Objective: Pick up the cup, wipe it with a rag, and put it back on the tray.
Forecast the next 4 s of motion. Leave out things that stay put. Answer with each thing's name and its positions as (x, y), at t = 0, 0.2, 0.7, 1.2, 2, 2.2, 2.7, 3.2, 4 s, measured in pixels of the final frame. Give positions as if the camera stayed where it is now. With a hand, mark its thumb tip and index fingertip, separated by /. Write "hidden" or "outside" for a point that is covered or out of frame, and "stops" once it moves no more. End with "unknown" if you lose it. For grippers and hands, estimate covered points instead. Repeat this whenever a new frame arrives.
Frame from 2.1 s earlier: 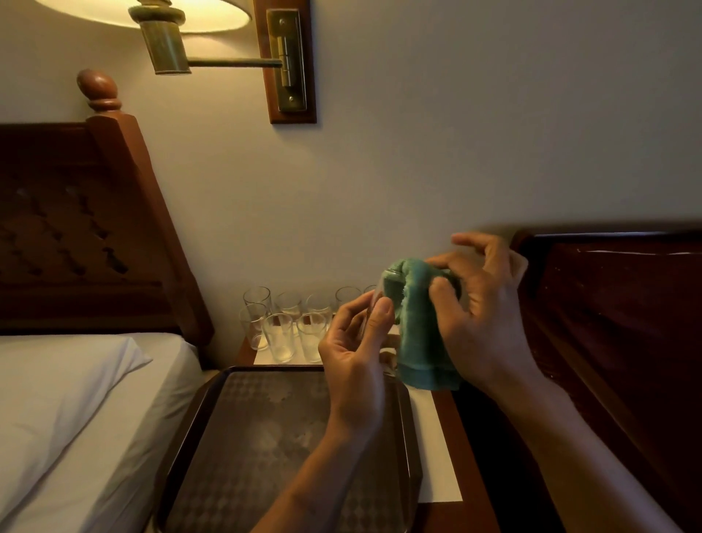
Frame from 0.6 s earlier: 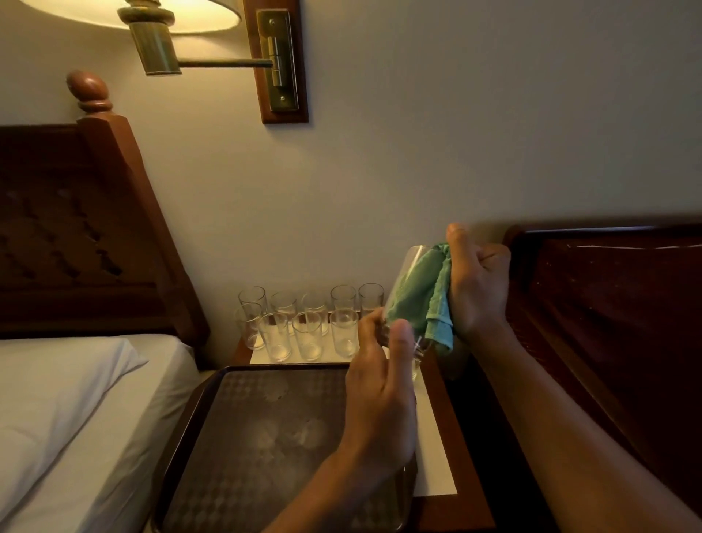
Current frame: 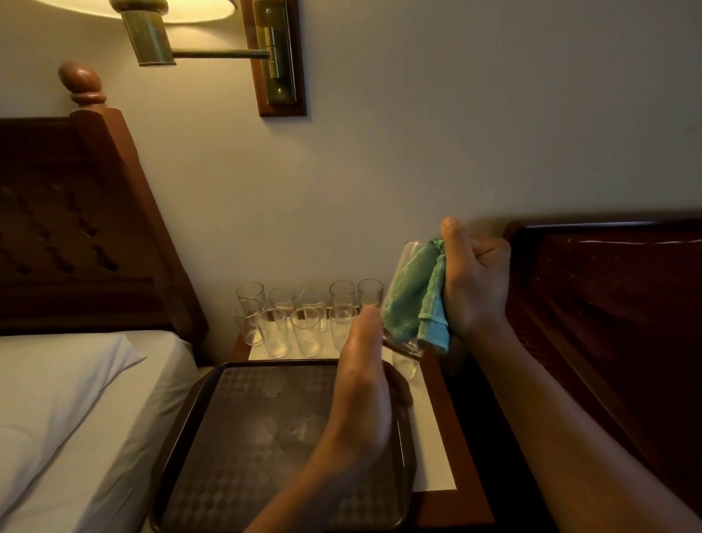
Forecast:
green cleaning rag: (419, 297) (417, 294) (422, 292) (426, 287) (383, 297) (394, 292) (401, 299) (409, 309) (414, 263)
clear drinking glass: (408, 299) (404, 296) (410, 296) (410, 295) (347, 290) (371, 307) (369, 299) (380, 304) (385, 303)
left hand: (374, 308)/(416, 320) (404, 325)/(412, 328) (372, 311)/(409, 314) (382, 310)/(446, 332) (367, 284)/(350, 274) (398, 306)/(379, 286) (371, 280)/(388, 282) (364, 278)/(377, 276) (388, 288)/(415, 286)
right hand: (448, 216)/(442, 276) (441, 217)/(437, 275) (451, 212)/(447, 274) (451, 203)/(456, 271) (378, 331)/(390, 278) (415, 293)/(394, 276) (407, 304)/(392, 279) (407, 319)/(394, 289) (417, 297)/(431, 243)

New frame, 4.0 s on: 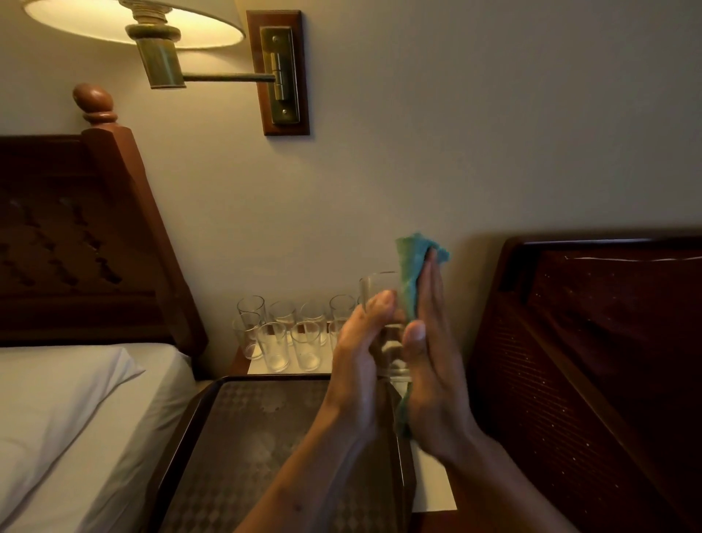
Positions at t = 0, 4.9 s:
green cleaning rag: (412, 280) (405, 300)
clear drinking glass: (385, 319) (401, 343)
left hand: (388, 304)/(414, 302) (374, 312)/(413, 322)
right hand: (416, 314)/(430, 261) (449, 288)/(436, 304)

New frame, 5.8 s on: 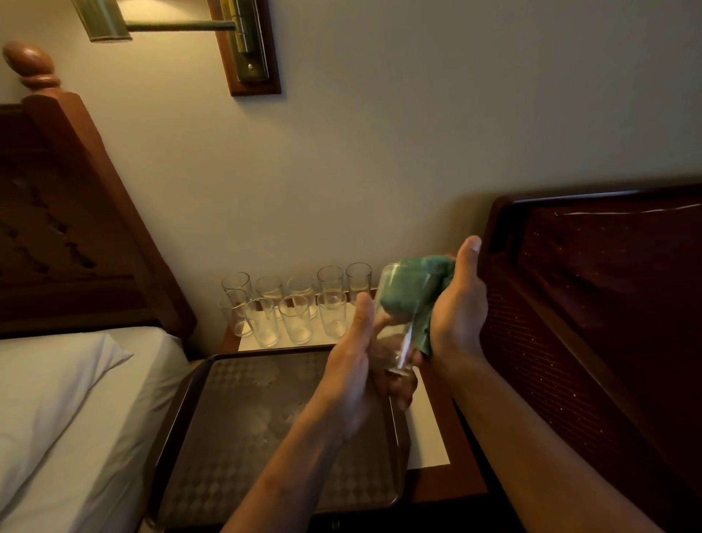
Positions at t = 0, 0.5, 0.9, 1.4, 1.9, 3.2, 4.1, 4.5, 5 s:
green cleaning rag: (417, 291) (438, 315) (440, 360) (406, 384) (407, 375) (407, 375) (409, 318) (405, 303) (404, 294)
clear drinking glass: (399, 319) (387, 315) (368, 319) (370, 285) (370, 302) (371, 322) hidden hidden hidden
clear drinking glass: hidden (396, 286) (396, 286) (396, 286) (396, 286) (396, 291) (378, 310) (383, 315) (379, 309)
left hand: (368, 298)/(421, 319) (395, 321)/(383, 304) (391, 327)/(365, 302) (383, 303)/(368, 268) (378, 315)/(369, 283) (406, 297)/(392, 275) (382, 289)/(359, 280) (378, 292)/(381, 289) (359, 285)/(392, 285)
right hand: (471, 243)/(422, 279) (463, 295)/(437, 293) (435, 376)/(444, 364) (399, 390)/(419, 352) (408, 377)/(419, 350) (408, 375)/(420, 349) (424, 294)/(404, 294) (407, 284)/(404, 262) (393, 312)/(409, 265)

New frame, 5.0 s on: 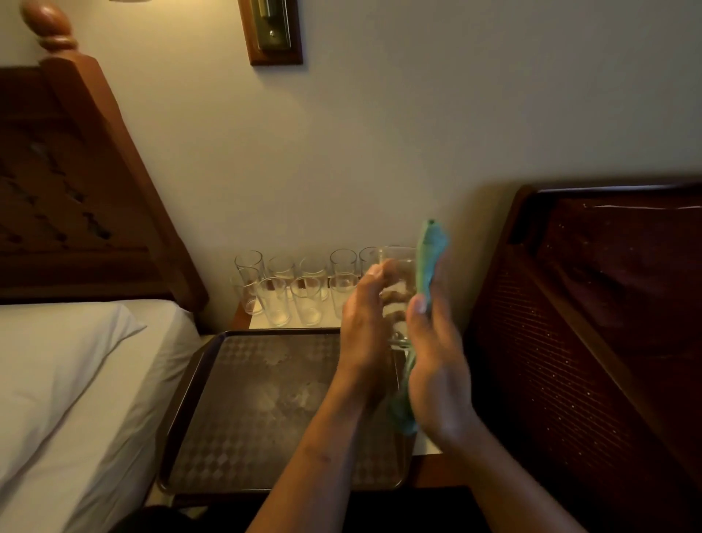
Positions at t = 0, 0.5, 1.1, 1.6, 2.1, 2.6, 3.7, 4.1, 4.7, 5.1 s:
green cleaning rag: (426, 280) (415, 271) (404, 272) (418, 279) (419, 281) (417, 297) (416, 306) (411, 314) (374, 296) (369, 300)
clear drinking glass: (398, 295) (389, 279) (379, 275) (390, 279) (391, 276) (398, 280) (365, 287) (382, 305) (370, 292) (377, 302)
left hand: (378, 268)/(412, 271) (402, 274)/(406, 264) (373, 262)/(379, 259) (378, 266)/(394, 264) (378, 253)/(383, 258) (365, 263)/(383, 260) (372, 301)/(369, 262) (386, 302)/(387, 280) (350, 235)/(374, 271) (368, 237)/(376, 271)
right hand: (414, 298)/(432, 250) (408, 301)/(431, 250) (401, 294)/(424, 239) (413, 298)/(429, 245) (419, 284)/(429, 238) (432, 273)/(427, 243) (404, 284)/(404, 265) (397, 290)/(417, 276) (397, 301)/(397, 277) (393, 320)/(379, 289)

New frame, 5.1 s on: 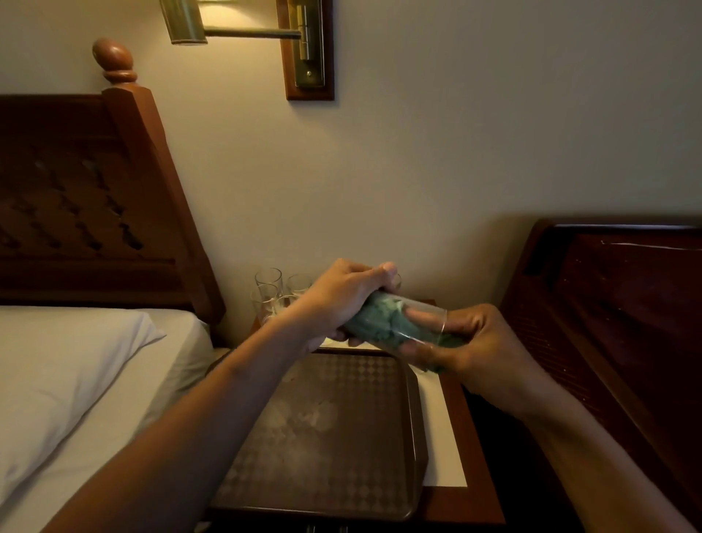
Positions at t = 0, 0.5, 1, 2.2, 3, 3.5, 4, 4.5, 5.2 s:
green cleaning rag: (389, 324) (427, 332) (390, 325) (376, 331) (397, 334) (381, 336) (414, 328) (423, 306) (430, 313)
clear drinking glass: (397, 326) (420, 323) (398, 324) (394, 332) (403, 330) (389, 338) (394, 319) (386, 315) (408, 324)
left hand: (391, 264)/(396, 297) (404, 281)/(415, 286) (386, 274)/(390, 315) (381, 277)/(384, 314) (383, 280)/(389, 314) (378, 290)/(382, 322) (375, 290)/(385, 289) (353, 296)/(373, 303) (391, 313)/(429, 325)
right hand: (413, 345)/(399, 314) (426, 302)/(408, 321) (424, 348)/(408, 316) (412, 346)/(394, 315) (414, 326)/(402, 309) (418, 339)/(401, 320) (420, 306)/(397, 312) (430, 307)/(446, 267) (464, 261)/(447, 315)

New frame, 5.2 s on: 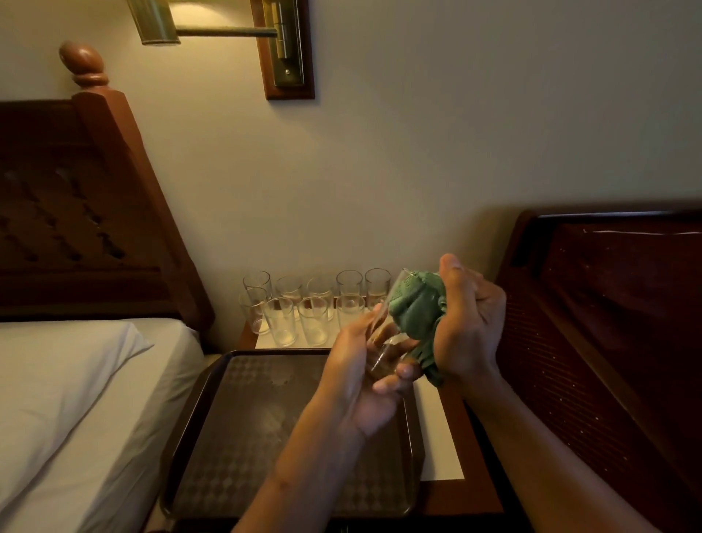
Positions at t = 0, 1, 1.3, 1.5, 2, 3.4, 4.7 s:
green cleaning rag: (419, 310) (429, 292) (424, 283) (428, 288) (429, 278) (431, 268) (414, 314)
clear drinking glass: (398, 321) (412, 302) (405, 300) (410, 305) (411, 294) (361, 277) (384, 285)
left hand: (381, 311)/(419, 321) (409, 331)/(414, 320) (376, 315)/(428, 335) (369, 317)/(422, 326) (374, 318)/(434, 333) (377, 291)/(378, 279) (395, 291)/(390, 274)
right hand: (451, 256)/(436, 310) (441, 226)/(446, 280) (438, 220)/(434, 273) (440, 225)/(445, 278) (442, 212)/(446, 270) (434, 249)/(428, 244) (413, 306)/(394, 288)

